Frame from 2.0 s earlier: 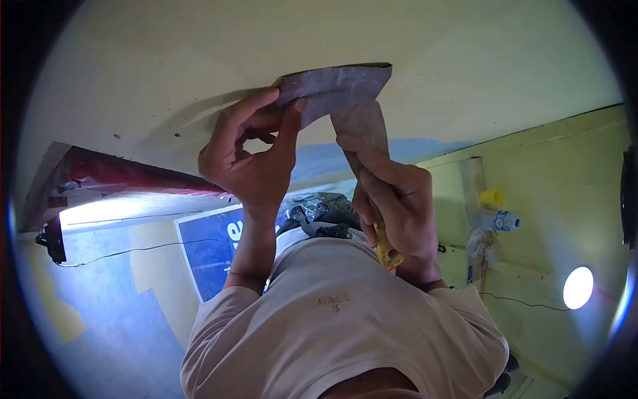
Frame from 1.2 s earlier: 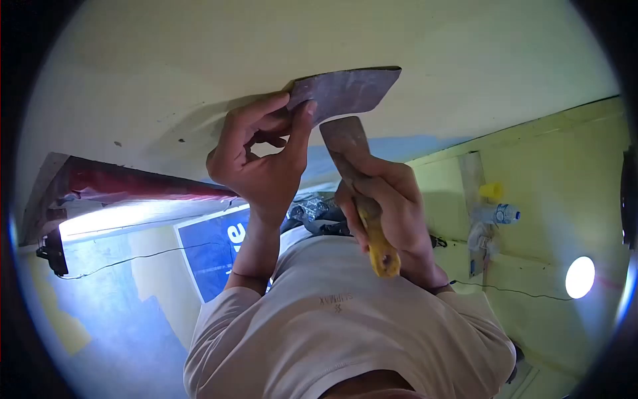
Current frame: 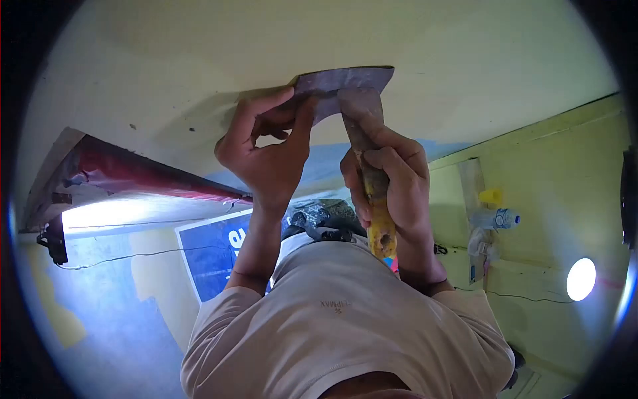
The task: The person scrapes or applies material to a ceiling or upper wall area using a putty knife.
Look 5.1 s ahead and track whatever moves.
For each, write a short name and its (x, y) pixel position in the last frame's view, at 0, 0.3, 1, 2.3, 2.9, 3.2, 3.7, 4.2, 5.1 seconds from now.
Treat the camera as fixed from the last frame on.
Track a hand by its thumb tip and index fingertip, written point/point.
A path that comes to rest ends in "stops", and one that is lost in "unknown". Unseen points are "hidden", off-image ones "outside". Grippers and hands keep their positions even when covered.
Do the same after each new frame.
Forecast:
folded gray sandpaper: (340, 87) (342, 89) (340, 89) (339, 95) (340, 93) (342, 93) (342, 94) (343, 93) (379, 167)
putty knife with yellow handle: (372, 170) (374, 184) (366, 176) (347, 186) (383, 179) (361, 189) (373, 188) (375, 188) (396, 198)
left hand: (308, 103)/(290, 95) (309, 102)/(290, 94) (304, 103)/(292, 94) (301, 104)/(276, 107) (299, 105)/(277, 108) (298, 102)/(279, 108) (301, 105)/(284, 111) (304, 108)/(293, 81) (346, 177)/(358, 170)
right hand: (372, 151)/(343, 111) (374, 163)/(345, 127) (365, 157)/(333, 115) (340, 167)/(315, 147) (379, 162)/(347, 128) (355, 173)/(330, 153) (368, 171)/(339, 139) (370, 170)/(339, 135) (391, 198)/(383, 203)

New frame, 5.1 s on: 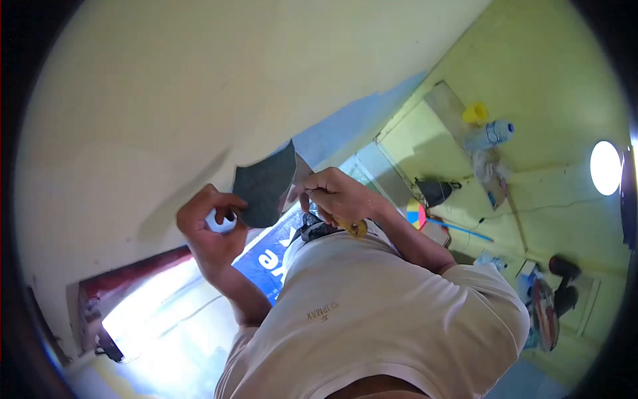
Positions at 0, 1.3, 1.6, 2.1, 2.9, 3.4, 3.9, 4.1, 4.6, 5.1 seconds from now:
folded gray sandpaper: (265, 187) (304, 193) (289, 202) (280, 211) (305, 205) (314, 201) (304, 191) (307, 188) (305, 191) (305, 193)
putty knife with yellow handle: (321, 194) (372, 169) (368, 149) (375, 124) (380, 119) (372, 126) (373, 127) (375, 127) stops
left hand: (238, 215)/(240, 206) (310, 190)/(309, 182) (296, 211)/(294, 202) (284, 218)/(277, 211) (309, 214)/(306, 207) (315, 206)/(314, 199) (310, 197)/(305, 193) (313, 194)/(309, 188) (310, 198)/(307, 193) (309, 198)/(305, 193)
right hand: (315, 197)/(309, 206) (367, 158)/(372, 149) (358, 138)/(374, 125) (365, 115)/(380, 101) (372, 109)/(385, 98) (362, 118)/(376, 104) (364, 118)/(375, 106) (365, 119)/(376, 106) (373, 118)/(384, 107) (371, 122)/(381, 108)

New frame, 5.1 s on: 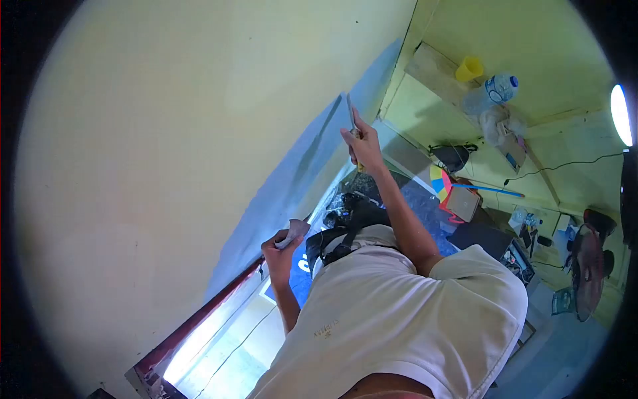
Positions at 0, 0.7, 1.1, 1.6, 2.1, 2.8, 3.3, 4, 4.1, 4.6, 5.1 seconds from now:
folded gray sandpaper: (294, 232) (298, 231) (305, 228) (300, 225) (314, 223) (311, 227) (304, 226) (298, 230) (294, 237) stops
left hand: (299, 237)/(294, 232) (304, 237)/(299, 232) (310, 236)/(305, 231) (306, 231)/(302, 227) (317, 230)/(312, 224) (315, 234)/(310, 228) (310, 232)/(306, 227) (304, 237)/(300, 233) (299, 240)/(296, 236) (298, 249)/(294, 244) (301, 249)/(297, 245)

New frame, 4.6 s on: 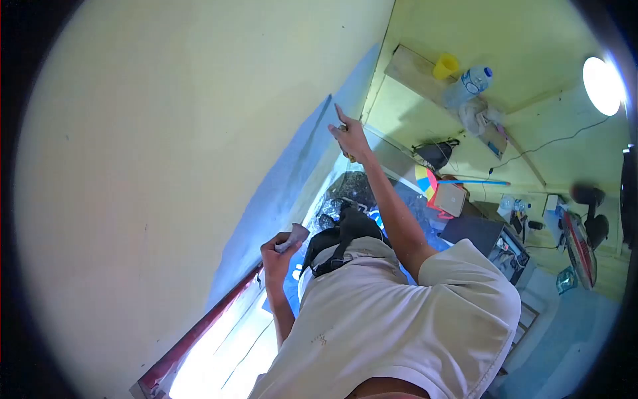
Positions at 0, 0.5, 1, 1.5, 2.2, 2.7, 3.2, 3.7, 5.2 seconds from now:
folded gray sandpaper: (293, 237) (297, 235) (299, 222) (298, 216) (303, 213) (304, 210) (308, 213) (309, 213) (305, 211)
left hand: (299, 243)/(295, 239) (302, 243)/(298, 239) (303, 229)/(299, 224) (303, 222)/(299, 218) (307, 221)/(304, 216) (308, 218)/(305, 212) (313, 221)/(310, 215) (314, 222)/(311, 215) (309, 219)/(306, 212)
right hand: (329, 130)/(336, 108) (330, 125)/(338, 104) (328, 130)/(335, 106) (326, 137)/(333, 114) (332, 117)/(342, 94) (325, 123)/(334, 97) (328, 126)/(335, 104) (327, 133)/(331, 108) (327, 126)/(335, 103)

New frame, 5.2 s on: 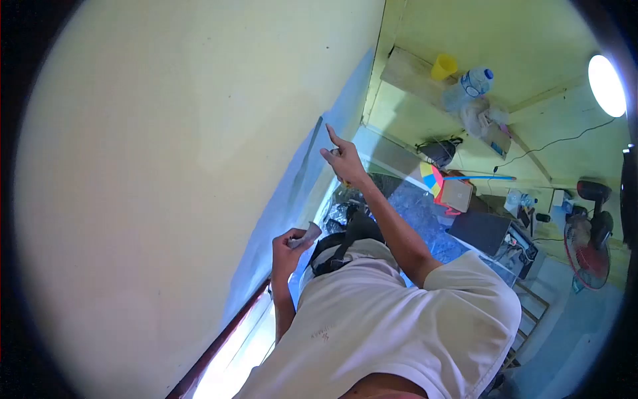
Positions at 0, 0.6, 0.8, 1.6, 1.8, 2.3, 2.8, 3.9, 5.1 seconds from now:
folded gray sandpaper: (306, 235) (309, 236) (308, 236) (312, 240) (317, 241) (317, 240) (318, 236) (312, 226) (317, 227)
putty knife with yellow handle: (336, 152) (338, 153) (342, 143) (341, 142) (341, 140) (339, 146) (338, 150) (337, 146) (340, 136)
right hand: (323, 148)/(330, 122) (326, 152)/(331, 125) (328, 144)/(336, 118) (327, 142)/(334, 118) (326, 139)/(333, 115) (325, 142)/(331, 118) (322, 146)/(329, 120) (325, 135)/(333, 112) (328, 136)/(335, 112)

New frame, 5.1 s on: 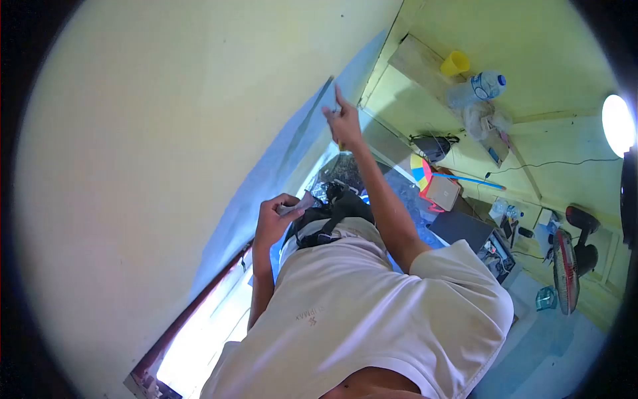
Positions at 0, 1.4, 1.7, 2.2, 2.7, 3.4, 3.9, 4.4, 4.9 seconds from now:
folded gray sandpaper: (298, 204) (295, 214) (294, 210) (296, 206) (299, 202) (293, 205) (299, 211) (297, 214) (278, 231)
left hand: (300, 212)/(298, 206) (297, 222)/(294, 215) (297, 217)/(293, 210) (299, 214)/(296, 207) (302, 210)/(300, 203) (296, 214)/(293, 207) (298, 220)/(296, 213) (295, 224)/(293, 218) (282, 237)/(278, 232)
right hand: (324, 110)/(335, 87) (325, 116)/(334, 91) (324, 113)/(333, 92) (318, 122)/(328, 99) (323, 112)/(332, 93) (320, 116)/(331, 95) (321, 118)/(323, 108) (324, 124)/(331, 96) (324, 113)/(334, 94)

